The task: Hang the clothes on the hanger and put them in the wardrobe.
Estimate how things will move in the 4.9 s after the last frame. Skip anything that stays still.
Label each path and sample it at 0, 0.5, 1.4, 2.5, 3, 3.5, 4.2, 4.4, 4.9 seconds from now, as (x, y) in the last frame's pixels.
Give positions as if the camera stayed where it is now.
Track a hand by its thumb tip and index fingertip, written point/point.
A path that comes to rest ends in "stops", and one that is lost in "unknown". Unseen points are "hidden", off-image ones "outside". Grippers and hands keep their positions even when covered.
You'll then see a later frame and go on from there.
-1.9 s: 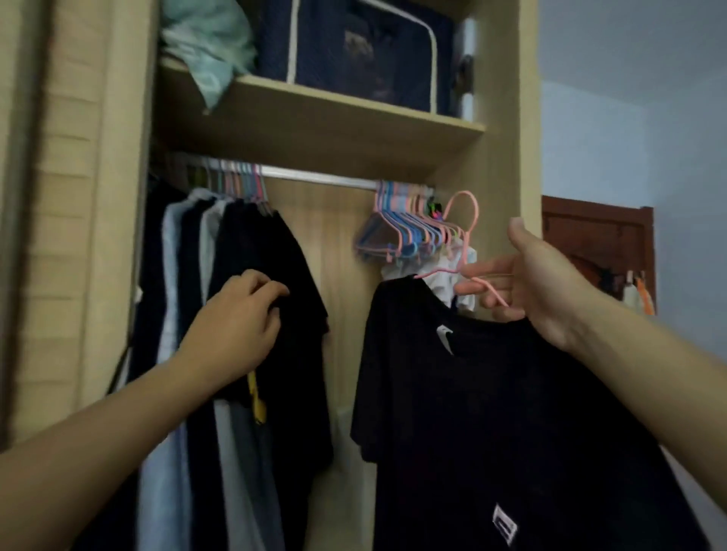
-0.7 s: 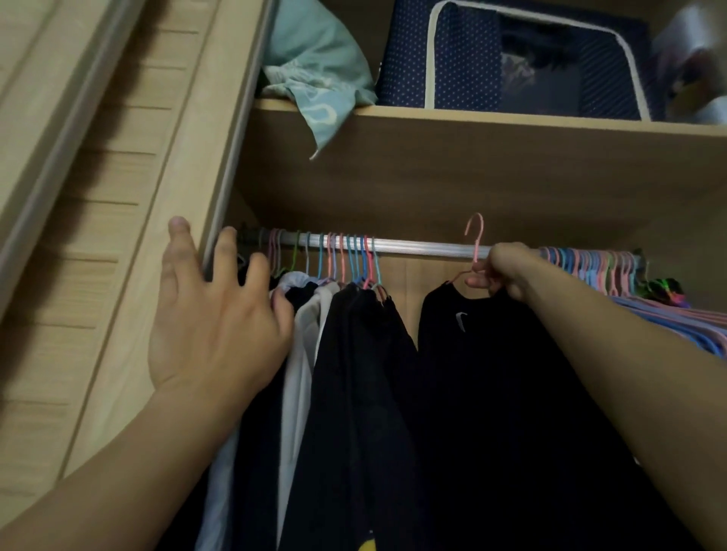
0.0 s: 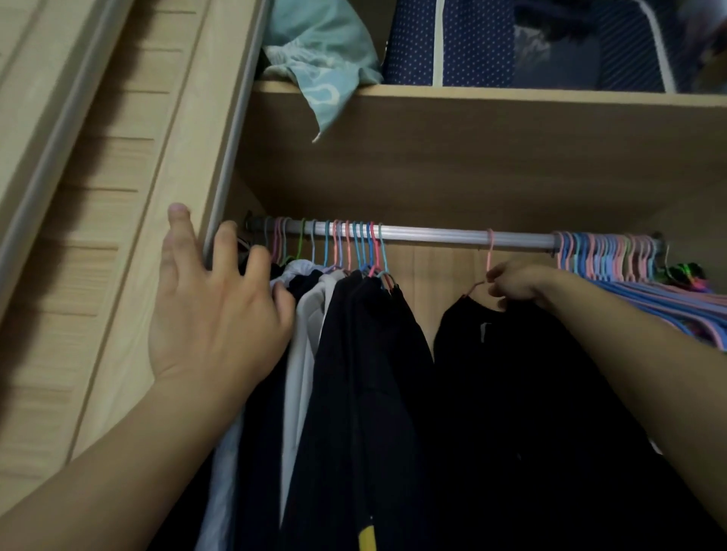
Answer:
black T-shirt with white logo: (534, 437) (448, 438) (434, 423) hidden hidden hidden hidden hidden hidden
pink hanger: (490, 284) (385, 269) (386, 271) hidden hidden hidden hidden hidden hidden
left hand: (270, 283)/(238, 267) (276, 279)/(243, 269) (293, 295)/(255, 295) unknown
right hand: (486, 284)/(487, 280) (395, 298)/(383, 306) (648, 314)/(647, 305) unknown

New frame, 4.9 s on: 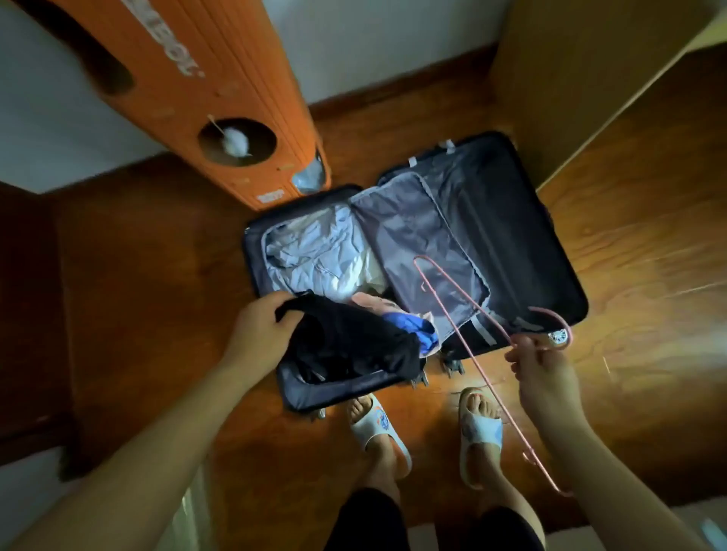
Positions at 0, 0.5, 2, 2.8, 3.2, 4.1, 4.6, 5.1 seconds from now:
pink hanger: (494, 354) outside hidden hidden hidden hidden hidden hidden
blue T-shirt with yellow lettering: (409, 329) (447, 422) stops
pale pink patterned garment: (377, 303) (450, 330) stops
right hand: (521, 340)/(505, 347) outside unknown

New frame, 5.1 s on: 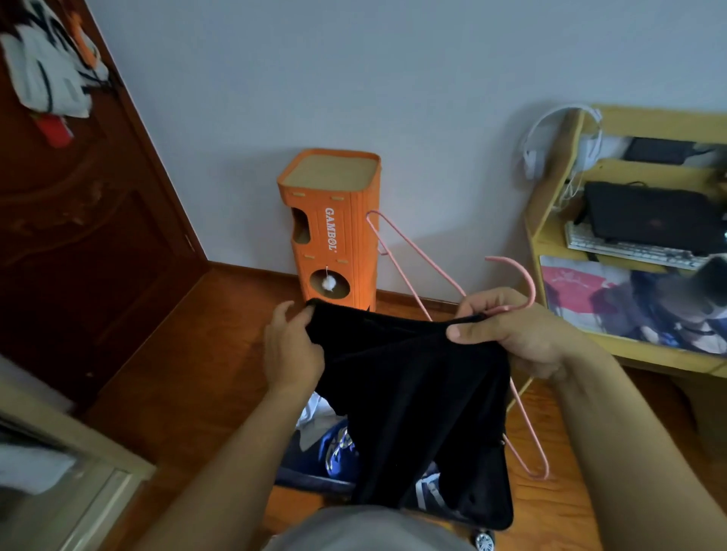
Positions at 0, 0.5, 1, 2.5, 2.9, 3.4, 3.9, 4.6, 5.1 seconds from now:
pink hanger: (460, 312) (505, 321) (530, 194) (478, 231) (418, 217) (398, 193) (405, 159) (40, 44) hidden
plain black T-shirt: (415, 398) (396, 385) (340, 379) (413, 372) (393, 367) (361, 338) (350, 299) (190, 317) outside
left hand: (301, 345)/(313, 308) (347, 322)/(366, 277) (341, 318)/(357, 257) (364, 233)/(359, 239) (300, 230)/(305, 223) (278, 207)/(287, 200) (166, 174)/(194, 207) outside unknown
right hand: (451, 338)/(457, 339) (476, 283)/(476, 263) (574, 196)/(565, 186) (453, 228)/(462, 240) (489, 236)/(489, 268) (439, 209)/(428, 211) (450, 147)/(460, 166) outside/(3, 49) unknown

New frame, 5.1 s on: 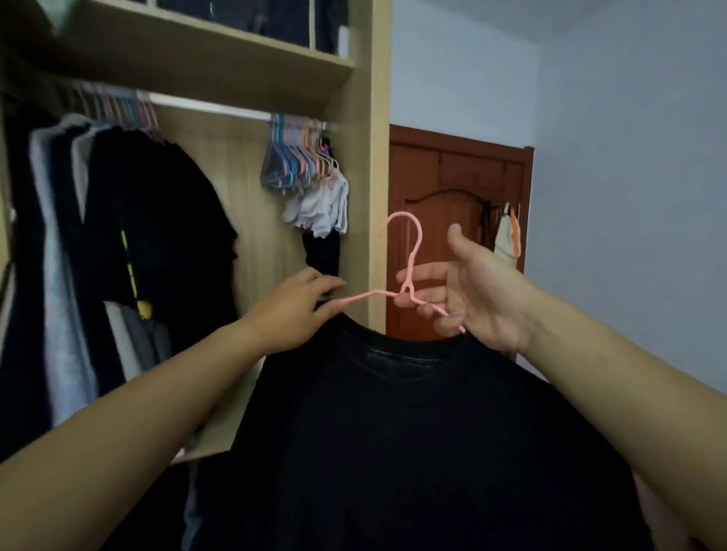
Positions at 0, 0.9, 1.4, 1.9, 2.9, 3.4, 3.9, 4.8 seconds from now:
pink hanger: (406, 298) (209, 144) (200, 119) (200, 138) (126, 127) (126, 127) hidden hidden
plain black T-shirt: (420, 454) (223, 226) (210, 193) (209, 206) (148, 207) (148, 207) (148, 207) hidden
blue hanger: hidden hidden hidden hidden (261, 156) (225, 140) (248, 335) outside
left hand: (346, 298)/(348, 286) (28, 153)/(16, 126) (42, 106)/(13, 89) (44, 107)/(13, 101) (104, 143)/(91, 130) (114, 157)/(107, 132) (244, 325)/(250, 305) outside
right hand: (454, 226)/(402, 281) (227, 147)/(216, 135) (213, 120)/(206, 115) (205, 157)/(207, 139) (274, 163)/(277, 156) (249, 147)/(246, 137) (306, 366)/(295, 364) outside

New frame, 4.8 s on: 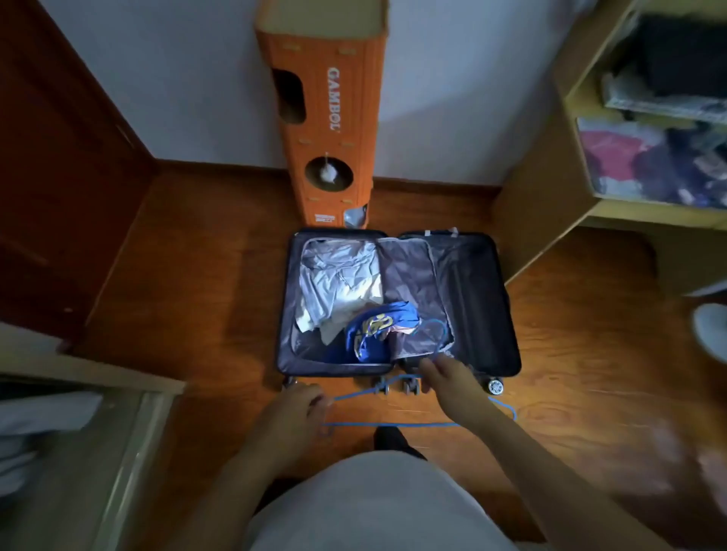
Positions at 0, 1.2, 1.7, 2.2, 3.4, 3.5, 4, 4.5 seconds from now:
blue hanger: (420, 400) (453, 335) (483, 327) (557, 299) (570, 4) (547, 13) (710, 4) outside
blue T-shirt with yellow lettering: (377, 329) (396, 310) (404, 277) (422, 209) (482, 199) (495, 217) (587, 226) (630, 254)
pale pink patterned garment: (402, 327) (414, 323) (418, 300) (425, 258) (433, 313) (430, 316) (421, 328) (421, 328)
left hand: (332, 396)/(322, 416) (367, 315)/(370, 320) unknown
right hand: (424, 362)/(426, 385) (467, 333)/(458, 335) (495, 327)/(487, 325) (571, 296)/(559, 297) outside outside/(555, 25) outside outside

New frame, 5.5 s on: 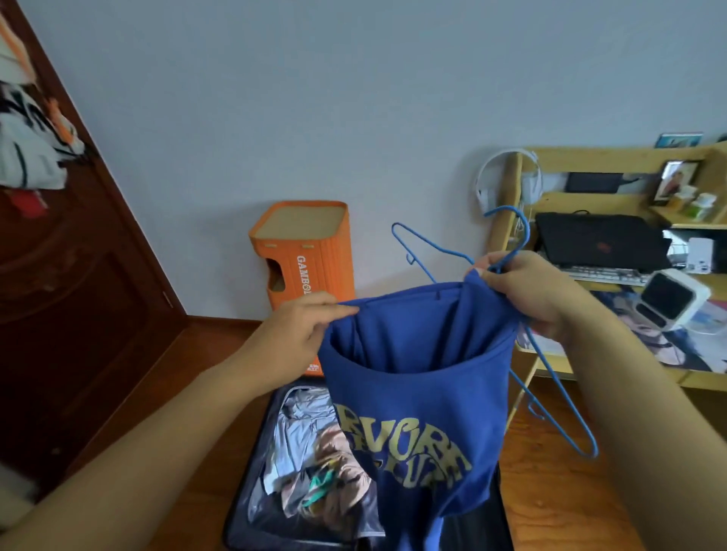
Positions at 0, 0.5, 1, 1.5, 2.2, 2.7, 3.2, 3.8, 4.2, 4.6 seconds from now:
blue hanger: (488, 307) (520, 215) (413, 262) (431, 323) (428, 270) (377, 233) (220, 210) outside hidden hidden
blue T-shirt with yellow lettering: (415, 409) (374, 424) (347, 378) (385, 382) (443, 389) (356, 366) (275, 357) outside outside hidden
left hand: (318, 320)/(355, 306) (359, 335)/(381, 293) (327, 268)/(354, 233) (279, 278)/(309, 242) (345, 257)/(340, 267) (279, 230)/(292, 218) outside/(23, 305) outside unknown
right hand: (473, 271)/(471, 287) (540, 237)/(546, 205) (449, 286)/(459, 288) (462, 334)/(452, 341) (487, 263)/(471, 245) (403, 213)/(392, 206) (204, 153)/(231, 182) outside unknown

